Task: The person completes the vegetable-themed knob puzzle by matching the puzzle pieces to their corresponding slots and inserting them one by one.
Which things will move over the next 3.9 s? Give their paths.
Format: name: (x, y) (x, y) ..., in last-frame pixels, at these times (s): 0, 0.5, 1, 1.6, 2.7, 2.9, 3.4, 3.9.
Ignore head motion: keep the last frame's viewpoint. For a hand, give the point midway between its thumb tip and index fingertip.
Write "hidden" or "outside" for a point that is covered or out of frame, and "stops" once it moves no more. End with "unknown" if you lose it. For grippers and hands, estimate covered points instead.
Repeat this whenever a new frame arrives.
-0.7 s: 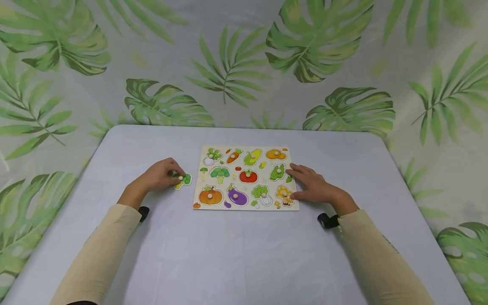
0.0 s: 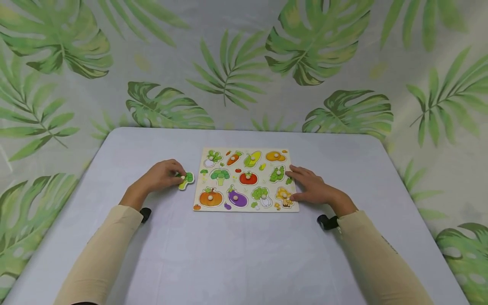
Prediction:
green broccoli puzzle piece: (186, 180) (196, 177) (204, 174) (217, 172) (220, 176) (220, 175) (220, 176) hidden
left hand: (189, 178) (197, 176) (207, 173) (220, 171) (224, 175) stops

